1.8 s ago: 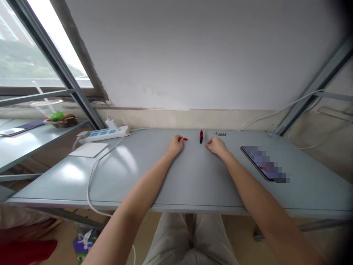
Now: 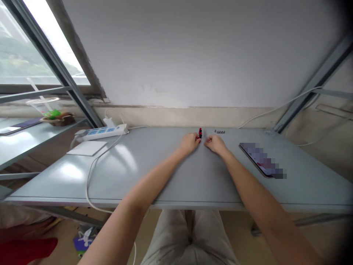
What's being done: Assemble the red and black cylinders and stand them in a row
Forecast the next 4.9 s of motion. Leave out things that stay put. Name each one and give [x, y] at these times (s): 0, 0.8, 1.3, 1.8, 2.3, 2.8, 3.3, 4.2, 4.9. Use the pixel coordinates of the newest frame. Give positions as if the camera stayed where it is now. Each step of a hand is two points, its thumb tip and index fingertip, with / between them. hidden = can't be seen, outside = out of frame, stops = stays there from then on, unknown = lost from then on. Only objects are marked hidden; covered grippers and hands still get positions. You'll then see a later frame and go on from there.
red cylinder: [198, 138] [199, 141] [197, 139] [199, 140] [201, 140] [199, 141] [191, 135] [179, 133] [179, 133]
left hand: [201, 140]/[199, 141] [198, 144]/[200, 139] [194, 138]/[193, 138] [196, 138]/[195, 140] [197, 138]/[195, 142] [196, 139]/[195, 141] [196, 138]/[194, 142] [182, 137]/[179, 138] [199, 141]/[197, 130]
right hand: [205, 144]/[206, 144] [204, 144]/[206, 143] [209, 144]/[208, 142] [210, 144]/[208, 142] [212, 143]/[209, 141] [203, 143]/[201, 141] [197, 142]/[196, 141] [205, 143]/[208, 142] [204, 141]/[206, 140]

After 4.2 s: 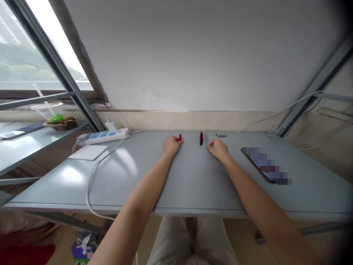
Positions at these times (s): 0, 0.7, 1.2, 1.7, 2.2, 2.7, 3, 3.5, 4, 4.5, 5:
black cylinder: [201, 142] [201, 142] [198, 143] [198, 144] [199, 142] [199, 143] [201, 144] [200, 143] [189, 138] [184, 137] [184, 137]
left hand: [183, 141]/[180, 142] [200, 146]/[199, 134] [197, 144]/[198, 144] [195, 143]/[194, 143] [196, 142]/[194, 143] [196, 142]/[195, 143] [197, 144]/[196, 144] [194, 140]/[194, 141] [173, 133]/[177, 135] [174, 134]/[177, 136] [191, 138]/[193, 138]
right hand: [207, 147]/[209, 146] [205, 145]/[207, 144] [205, 144]/[207, 144] [208, 145]/[208, 144] [209, 146]/[209, 144] [209, 146]/[208, 144] [204, 146]/[203, 143] [203, 147]/[202, 145] [188, 144]/[188, 144] [185, 143]/[185, 142] [199, 146]/[199, 144]

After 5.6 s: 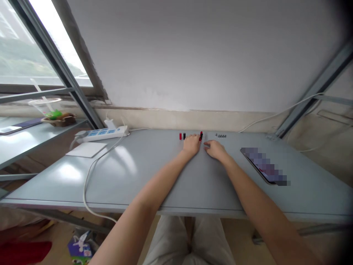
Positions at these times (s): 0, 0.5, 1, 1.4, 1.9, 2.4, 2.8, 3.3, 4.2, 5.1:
red cylinder: [200, 138] [195, 144] [195, 143] [195, 142] [199, 142] [197, 145] [192, 136] [189, 136] stops
black cylinder: [201, 135] [201, 135] [201, 135] [201, 135] [201, 135] [201, 135] [201, 135] [201, 135] [201, 135] [196, 144]
left hand: [200, 141]/[200, 139] [193, 144]/[193, 143] [193, 143]/[192, 143] [192, 142]/[192, 142] [197, 142]/[196, 143] [196, 141]/[195, 140] [180, 134]/[182, 135] [179, 134]/[181, 135] [196, 146]/[197, 148] [196, 146]/[198, 142]
right hand: [205, 148]/[204, 144] [202, 148]/[203, 143] [203, 145]/[202, 144] [207, 138]/[206, 139] [201, 140]/[200, 141] [196, 148]/[196, 147] [191, 142]/[192, 141] [189, 141]/[188, 141] [202, 141]/[205, 141] [197, 149]/[199, 150]

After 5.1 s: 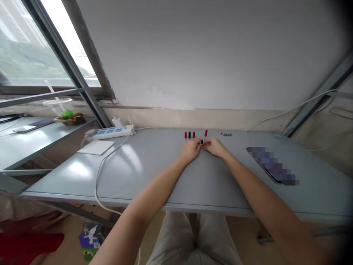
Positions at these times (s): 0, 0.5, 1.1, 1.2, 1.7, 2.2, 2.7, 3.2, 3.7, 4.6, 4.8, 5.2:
black cylinder: [202, 142] [201, 140] [202, 140] [203, 140] [203, 142] [202, 135] [198, 134] stops
red cylinder: [206, 133] [206, 133] [206, 133] [206, 133] [206, 133] [206, 133] [206, 133] [206, 133] [206, 133] [201, 143] [201, 144] [200, 140]
left hand: [201, 145]/[203, 141] [198, 139]/[198, 138] [200, 140]/[199, 139] [201, 141]/[200, 140] [200, 141]/[199, 140] [188, 134]/[189, 136] [188, 135]/[189, 137] [200, 143]/[201, 145] [200, 144]/[201, 146] [199, 144]/[201, 142] [198, 143]/[200, 141] [196, 140]/[197, 138]
right hand: [202, 147]/[204, 148] [209, 145]/[209, 144] [209, 143]/[209, 142] [208, 143]/[207, 141] [206, 143]/[204, 142] [201, 141]/[201, 140] [196, 139]/[197, 139] [212, 139]/[211, 141] [205, 137]/[208, 135] [199, 147]/[201, 148] [200, 147]/[202, 147] [208, 144]/[208, 142]

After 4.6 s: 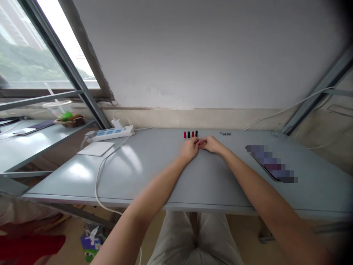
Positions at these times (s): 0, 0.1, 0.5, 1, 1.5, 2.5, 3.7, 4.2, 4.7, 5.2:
red cylinder: [201, 143] [200, 144] [199, 139] [199, 139] [203, 140] [202, 135] stops
left hand: [198, 143]/[201, 141] [197, 143]/[199, 141] [195, 140]/[197, 138] [196, 140]/[196, 138] [199, 142]/[199, 141] [200, 150]/[202, 151] [196, 147]/[195, 148] stops
right hand: [199, 147]/[201, 148] [200, 146]/[201, 147] [208, 143]/[207, 142] [206, 141]/[204, 141] [204, 143]/[201, 140] [200, 139]/[201, 140] [205, 146]/[204, 142] [205, 146]/[203, 142] [204, 146]/[202, 141] [200, 143]/[198, 139]

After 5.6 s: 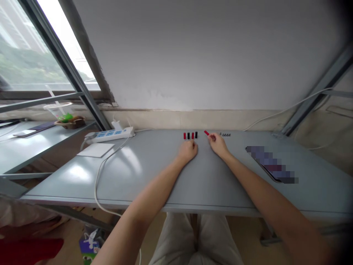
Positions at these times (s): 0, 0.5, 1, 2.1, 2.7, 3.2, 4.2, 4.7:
red cylinder: [206, 133] [202, 140] [196, 140] [208, 136] [207, 134] stops
left hand: [196, 145]/[195, 146] [197, 139]/[198, 142] [191, 135]/[193, 143] [201, 143]/[201, 144] [202, 146]/[202, 149] [202, 146]/[202, 150] [200, 146]/[197, 132] [199, 137]/[200, 135]
right hand: [208, 137]/[206, 136] [203, 135]/[205, 138] [204, 144]/[202, 144] [206, 140]/[207, 141] [205, 136]/[207, 137] [206, 137]/[207, 137] [208, 143]/[209, 145] [210, 142]/[209, 143]

